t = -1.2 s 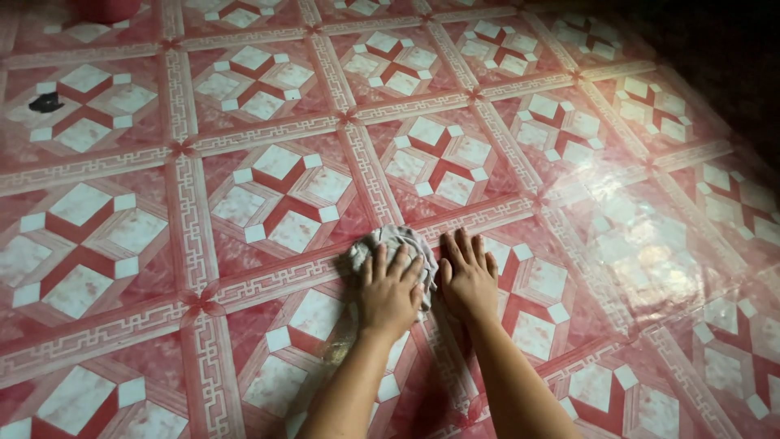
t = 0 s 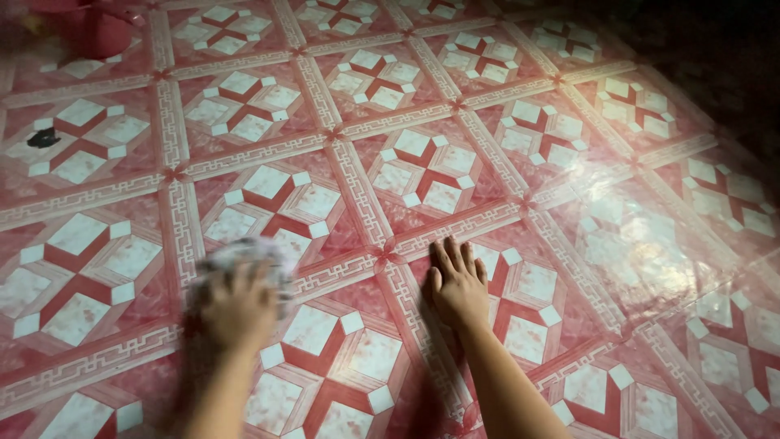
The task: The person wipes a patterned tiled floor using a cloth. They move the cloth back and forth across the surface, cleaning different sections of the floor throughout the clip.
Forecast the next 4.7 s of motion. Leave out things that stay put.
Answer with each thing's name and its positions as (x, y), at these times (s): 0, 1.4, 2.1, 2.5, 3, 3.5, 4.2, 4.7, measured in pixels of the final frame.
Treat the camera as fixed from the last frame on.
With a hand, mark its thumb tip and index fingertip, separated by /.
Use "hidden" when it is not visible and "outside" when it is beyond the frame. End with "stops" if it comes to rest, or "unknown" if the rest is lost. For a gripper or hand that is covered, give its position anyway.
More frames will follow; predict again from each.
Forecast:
grey-white cleaning cloth: (244, 271) (397, 264) (483, 303) (501, 300) (446, 281) (650, 305) (451, 238) (479, 260)
left hand: (266, 289)/(264, 262) (334, 276)/(331, 249) (337, 278)/(331, 246) (333, 277)/(331, 251) (333, 276)/(331, 249) (335, 275)/(334, 248) (335, 274)/(332, 247) (331, 274)/(322, 246)
right hand: (433, 271)/(435, 243) (363, 285)/(368, 254) (458, 304)/(476, 279) (488, 304)/(491, 285) (420, 292)/(430, 261) (631, 296)/(647, 288) (436, 250)/(436, 226) (456, 248)/(468, 241)

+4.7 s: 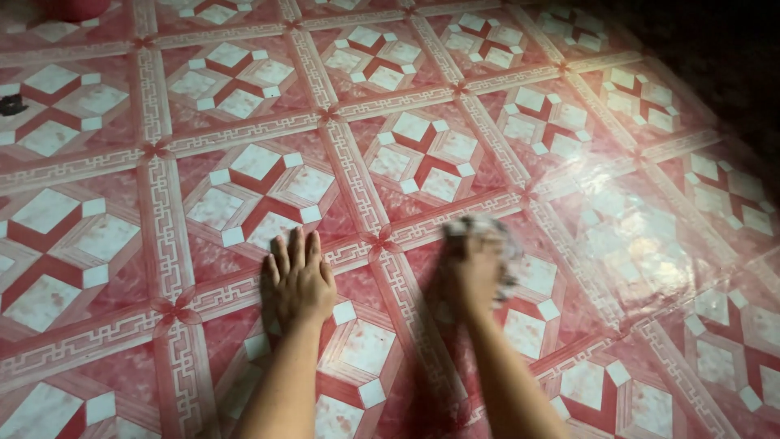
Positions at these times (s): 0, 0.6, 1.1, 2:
grey-white cleaning cloth: (479, 252) (556, 251) (375, 262) (477, 286)
left hand: (323, 262)/(314, 233) (322, 261)/(315, 231) (323, 263)/(315, 234) (343, 321)/(332, 281)
right hand: (455, 239)/(468, 232) (533, 247)/(545, 235) (347, 283)/(347, 252) (447, 296)/(457, 267)

